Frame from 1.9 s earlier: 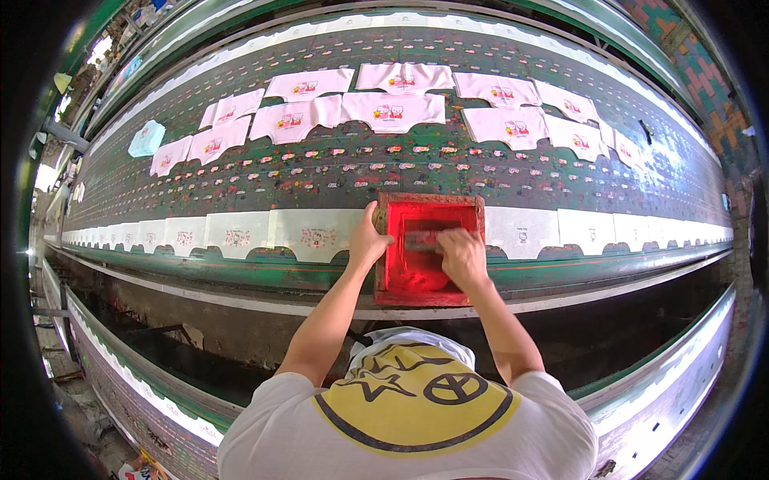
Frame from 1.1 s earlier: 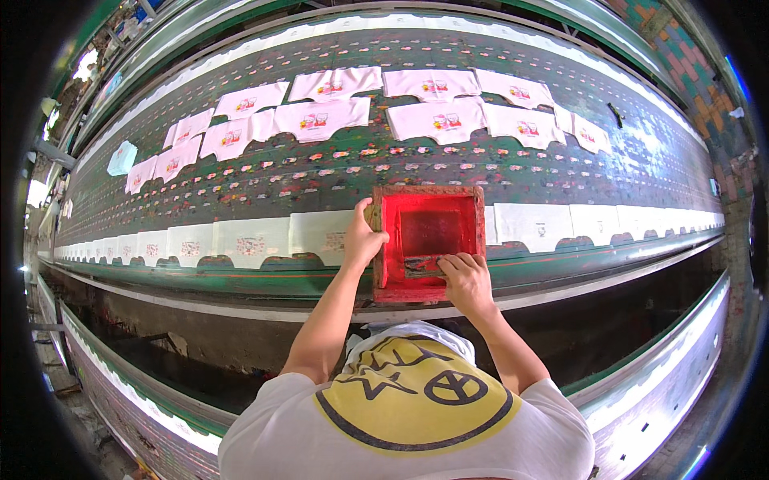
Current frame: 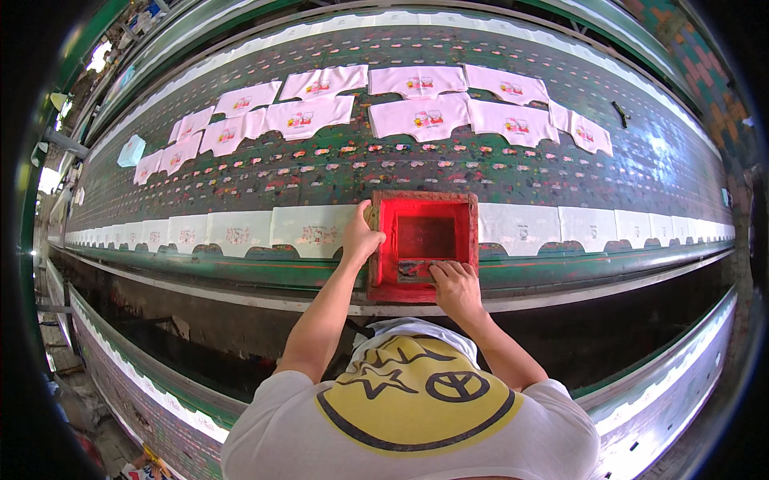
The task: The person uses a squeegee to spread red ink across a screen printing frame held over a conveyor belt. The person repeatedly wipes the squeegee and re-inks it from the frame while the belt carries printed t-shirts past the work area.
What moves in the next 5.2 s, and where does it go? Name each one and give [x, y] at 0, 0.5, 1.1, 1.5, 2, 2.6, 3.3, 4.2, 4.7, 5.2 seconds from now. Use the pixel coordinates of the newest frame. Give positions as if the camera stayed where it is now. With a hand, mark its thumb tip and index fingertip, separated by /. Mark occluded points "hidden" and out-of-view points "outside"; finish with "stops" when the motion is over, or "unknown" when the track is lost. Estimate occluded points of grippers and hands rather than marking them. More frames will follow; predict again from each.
wooden screen printing frame with red ink: [423, 246] [424, 247] [427, 245] [504, 242] [512, 244] [513, 244] [514, 249] [579, 242] stops
small ink-stained squeegee: [422, 271] [422, 224] [428, 264] [509, 257] [522, 262] [523, 271] [522, 271] [590, 259] [590, 266] [589, 235]
left hand: [380, 239]/[368, 202] [382, 238]/[368, 201] [384, 235]/[370, 198] [466, 234]/[449, 196] [477, 236]/[462, 201] [477, 237]/[465, 202] [480, 242]/[467, 208] [555, 234]/[544, 203] stops
right hand: [437, 283]/[434, 269] [437, 229]/[437, 224] [446, 273]/[442, 263] [524, 267]/[521, 256] [535, 270]/[533, 261] [536, 276]/[533, 268] [536, 275]/[534, 268] [598, 265]/[597, 256] [598, 269]/[597, 260] [597, 242]/[597, 237]

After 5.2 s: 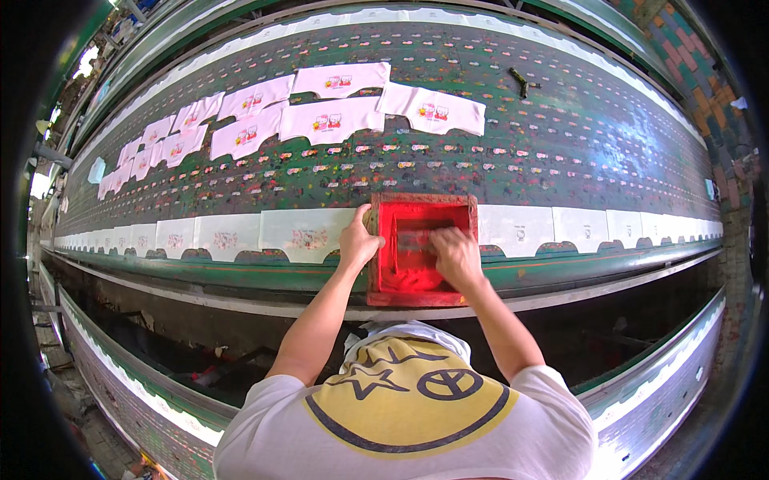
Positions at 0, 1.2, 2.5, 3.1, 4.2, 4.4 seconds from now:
wooden screen printing frame with red ink: [423, 248] [509, 244] [511, 245] [567, 240] [573, 241] [573, 242]
small ink-stained squeegee: [421, 240] [519, 266] [519, 272] [576, 257] [584, 256] [581, 218]
left hand: [378, 242]/[366, 205] [473, 236]/[459, 201] [477, 238]/[462, 203] [539, 233]/[527, 200] [548, 237]/[538, 205] [548, 238]/[538, 204]
right hand: [436, 249]/[434, 242] [533, 275]/[529, 264] [532, 276]/[530, 268] [587, 264]/[585, 255] [592, 259]/[592, 251] [587, 226]/[588, 221]

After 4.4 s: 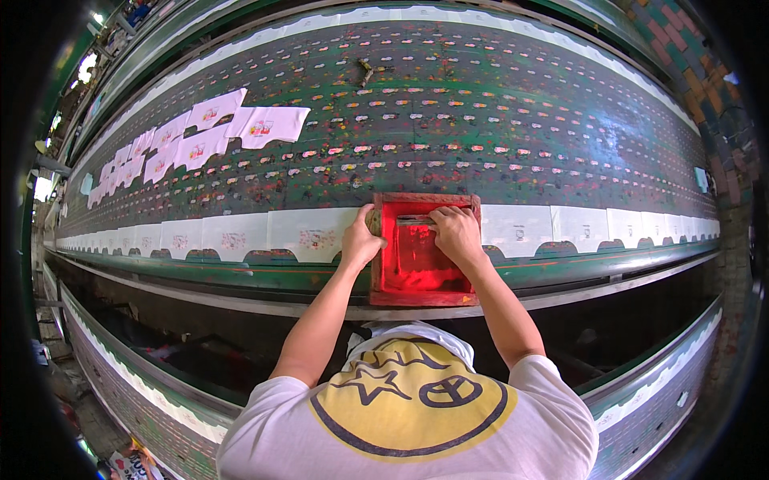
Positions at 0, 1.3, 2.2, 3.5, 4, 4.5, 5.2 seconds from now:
wooden screen printing frame with red ink: [425, 248] [510, 245] [510, 246] [570, 241] stops
small ink-stained squeegee: [422, 220] [519, 265] [515, 220] [583, 255] [585, 258] [586, 253] [583, 239]
left hand: [381, 243]/[371, 205] [474, 238]/[461, 202] [472, 239]/[460, 203] [546, 236]/[534, 203] stops
right hand: [433, 229]/[434, 223] [531, 273]/[529, 264] [525, 231]/[526, 225] [591, 262]/[590, 256] [592, 264]/[591, 256] [594, 255]/[595, 250] [588, 257]/[589, 253]

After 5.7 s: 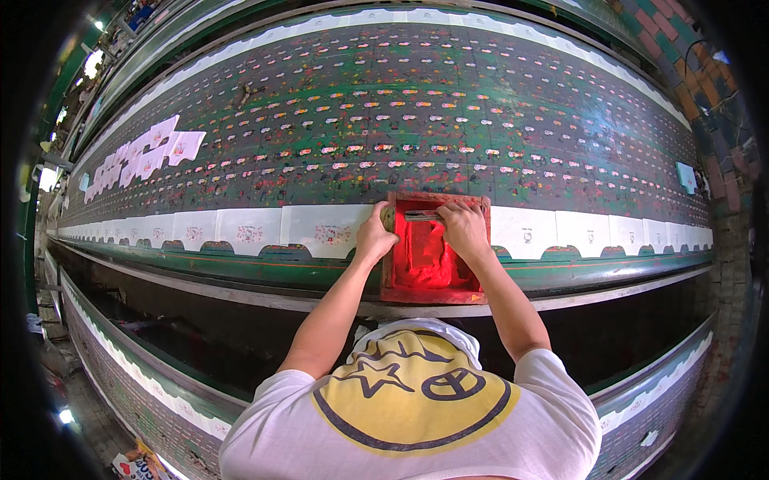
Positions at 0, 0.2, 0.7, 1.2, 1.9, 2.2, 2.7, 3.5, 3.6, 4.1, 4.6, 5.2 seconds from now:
wooden screen printing frame with red ink: [436, 247] [436, 247] [451, 242] [517, 246] [516, 247] [515, 247] [519, 247] [578, 246] stops
small ink-stained squeegee: [428, 215] [431, 246] [446, 264] [519, 267] [520, 268] [520, 256] [523, 269] [585, 259] [586, 260] [586, 263] [586, 264] [584, 224]
left hand: [396, 239]/[386, 203] [395, 240]/[385, 205] [409, 234]/[396, 197] [482, 238]/[469, 202] [483, 238]/[470, 204] [481, 239]/[469, 204] [486, 240]/[474, 206] [553, 239]/[541, 207] stops
right hand: [440, 223]/[442, 219] [445, 254]/[443, 246] [466, 272]/[464, 265] [533, 272]/[530, 265] [529, 275]/[530, 265] [529, 257]/[533, 254] [534, 270]/[535, 265] [592, 265]/[593, 258] [592, 265]/[594, 258] [593, 268]/[593, 263] [593, 269]/[593, 263] [590, 231]/[591, 229]

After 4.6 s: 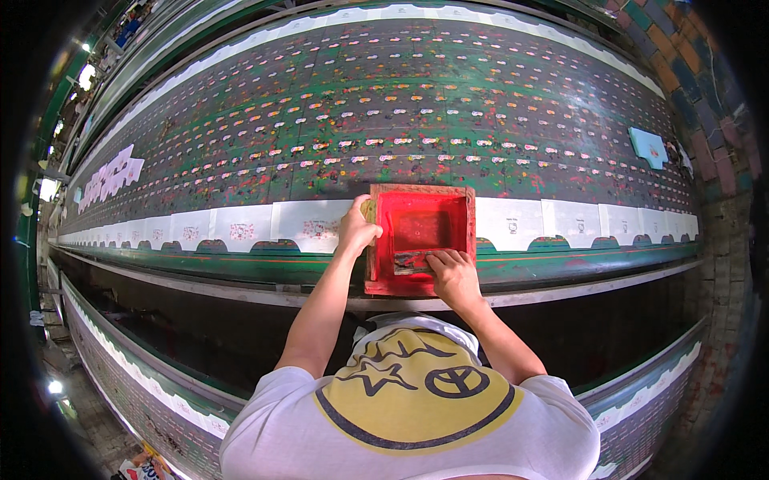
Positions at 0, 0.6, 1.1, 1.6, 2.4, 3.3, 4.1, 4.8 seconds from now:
wooden screen printing frame with red ink: [421, 240] [423, 239] [434, 238] [505, 238] [501, 238] [547, 233] [565, 237] [569, 241]
small ink-stained squeegee: [417, 262] [420, 212] [433, 255] [511, 255] [512, 230] [557, 248] [579, 253] [575, 213]
left hand: [377, 233]/[367, 199] [378, 234]/[369, 198] [390, 231]/[376, 195] [467, 231]/[453, 196] [464, 229]/[452, 194] [514, 225]/[501, 190] [539, 228]/[525, 197] [543, 234]/[529, 201]
right hand: [431, 269]/[431, 261] [431, 220]/[433, 218] [450, 261]/[449, 253] [523, 261]/[524, 253] [523, 232]/[526, 228] [569, 254]/[568, 245] [588, 256]/[589, 252] [583, 220]/[584, 217]

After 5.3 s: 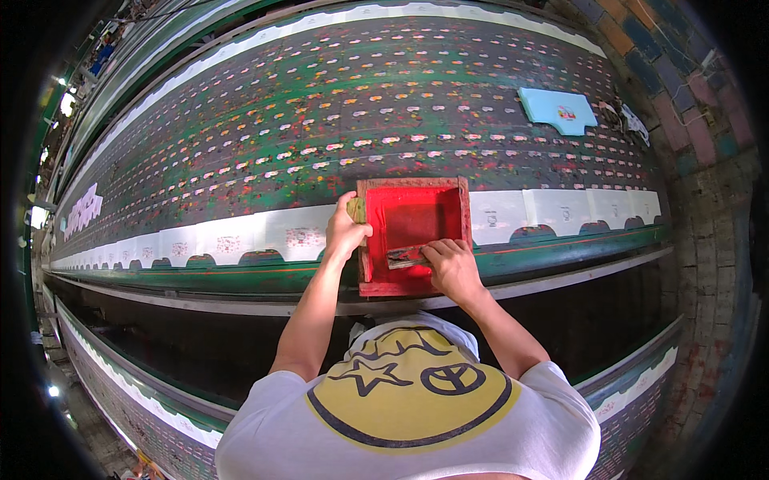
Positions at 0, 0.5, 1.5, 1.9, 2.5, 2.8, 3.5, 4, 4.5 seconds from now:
wooden screen printing frame with red ink: [415, 236] [485, 231] [486, 233] [487, 232] [552, 225] [549, 226] [551, 227] [556, 225] [559, 224]
small ink-stained squeegee: [410, 257] [488, 248] [485, 206] [495, 251] [565, 239] [565, 242] [567, 244] [559, 195] [571, 241]
left hand: [371, 229]/[355, 193] [445, 227]/[428, 190] [447, 229]/[430, 195] [449, 225]/[432, 189] [520, 219]/[504, 184] [522, 219]/[504, 185] [522, 221]/[506, 186] [527, 220]/[510, 186] [532, 217]/[518, 185]
right hand: [436, 263]/[428, 251] [503, 254]/[501, 244] [499, 212]/[499, 208] [514, 258]/[508, 247] [577, 244]/[575, 236] [577, 248]/[574, 238] [577, 251]/[576, 242] [567, 202]/[570, 200] [585, 248]/[583, 238]

